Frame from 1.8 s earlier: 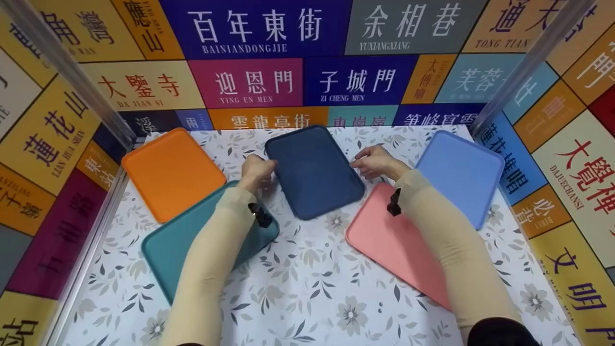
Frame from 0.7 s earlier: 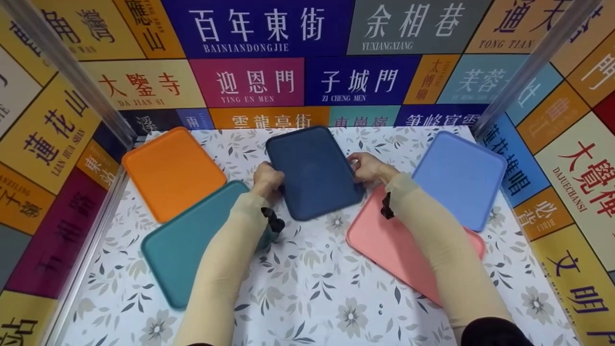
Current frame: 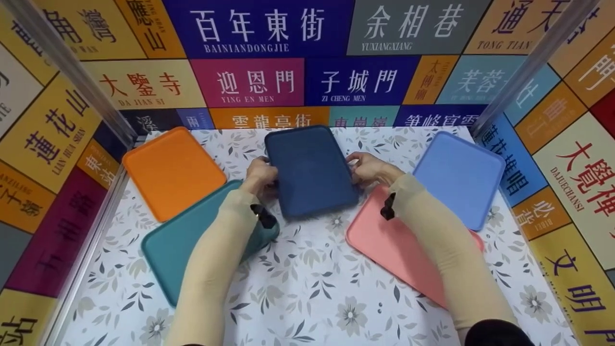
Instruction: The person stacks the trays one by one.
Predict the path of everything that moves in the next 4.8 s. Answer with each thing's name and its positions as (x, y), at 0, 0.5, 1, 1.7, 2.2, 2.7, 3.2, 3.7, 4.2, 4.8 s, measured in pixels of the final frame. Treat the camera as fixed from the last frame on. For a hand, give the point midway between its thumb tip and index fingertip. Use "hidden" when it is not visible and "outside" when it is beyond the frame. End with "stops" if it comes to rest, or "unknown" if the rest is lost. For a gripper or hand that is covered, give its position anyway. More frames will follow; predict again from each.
left hand: (279, 161) (281, 155) (283, 151) (283, 155) (284, 158) (284, 160) (285, 161) (284, 164) (274, 164) (250, 164)
right hand: (355, 169) (353, 161) (354, 158) (352, 164) (354, 166) (354, 166) (356, 166) (356, 167) (350, 163) (325, 166)

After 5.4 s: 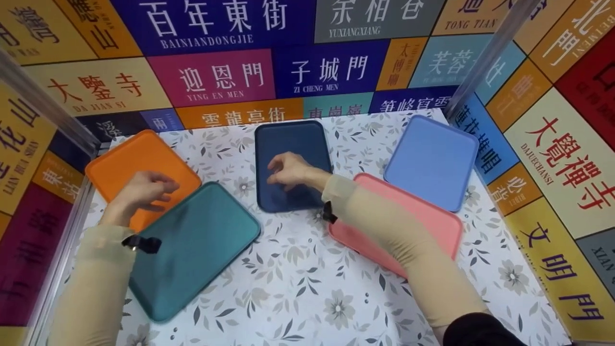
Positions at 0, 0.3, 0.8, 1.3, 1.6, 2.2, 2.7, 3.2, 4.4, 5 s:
teal tray: (189, 248) (189, 248) (189, 248) (189, 248) (188, 250) (185, 249) (182, 244) (185, 227) (199, 171) (207, 158)
left hand: (182, 180) (152, 196) (129, 228) (132, 259) (135, 261) (126, 258) (121, 250) unknown
right hand: (274, 172) (261, 181) (241, 193) (241, 198) (241, 201) (244, 199) (244, 200) (249, 188) (267, 145) (262, 152)

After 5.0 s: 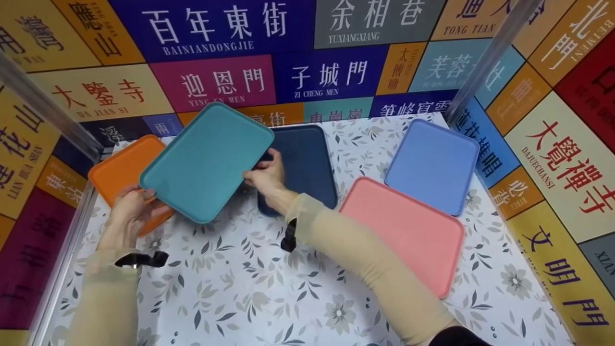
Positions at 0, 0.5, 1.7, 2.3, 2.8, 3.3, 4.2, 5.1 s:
teal tray: (208, 162) (213, 163) (241, 167) (267, 159) (286, 159) (295, 159) (295, 167) (295, 168)
left hand: (164, 182) (171, 183) (208, 163) (234, 157) (253, 158) (262, 160) (261, 167) (261, 171)
right hand: (263, 156) (264, 161) (289, 150) (313, 139) (327, 140) (334, 144) (332, 152) (335, 155)

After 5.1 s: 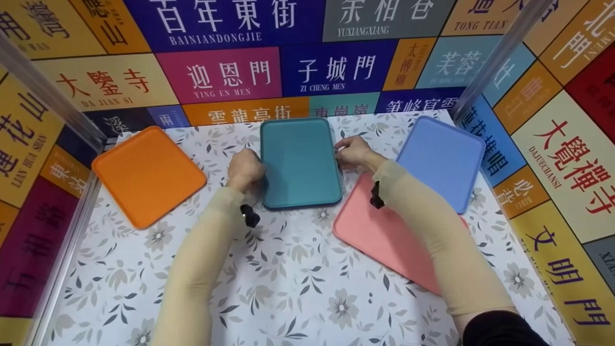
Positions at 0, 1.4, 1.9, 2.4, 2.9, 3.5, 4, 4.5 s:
pink tray: (400, 232) (400, 232) (400, 232) (401, 233) (401, 232) (405, 231) (402, 216) (389, 190)
left hand: (266, 164) (334, 197) (341, 212) (345, 213) (347, 218) (349, 211) (348, 195) (338, 178)
right hand: (341, 150) (411, 173) (454, 192) (465, 215) (465, 217) (471, 214) (471, 203) (461, 182)

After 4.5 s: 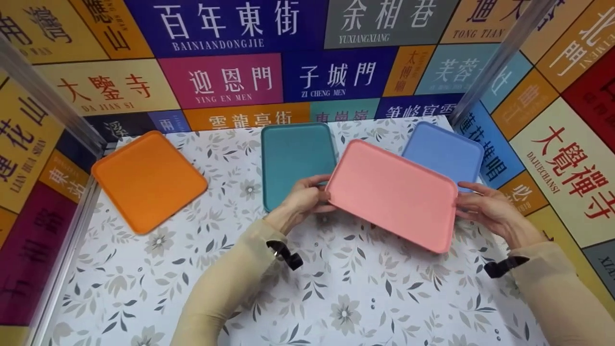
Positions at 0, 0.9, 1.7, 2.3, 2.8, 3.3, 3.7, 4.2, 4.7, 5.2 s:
pink tray: (391, 195) (365, 180) (345, 168) (336, 153) (336, 152) (332, 152) (323, 157) (312, 161) (308, 161) (305, 160)
left hand: (340, 183) (315, 164) (296, 157) (291, 159) (295, 163) (297, 169) (279, 160) stops
right hand: (461, 187) (429, 171) (405, 154) (389, 159) (366, 166) (367, 164) (367, 162) (356, 157) (349, 149) (344, 143)

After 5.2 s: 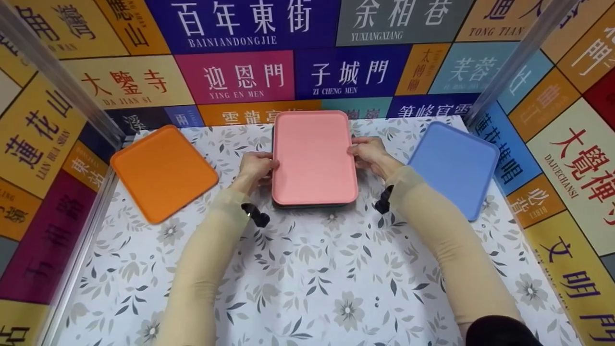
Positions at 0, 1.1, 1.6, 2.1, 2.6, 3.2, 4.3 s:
left hand: (285, 156) (277, 164) (277, 163) (285, 159) (325, 153) (367, 160) (392, 167)
right hand: (353, 141) (348, 148) (348, 148) (359, 148) (383, 148) (429, 152) (492, 171)

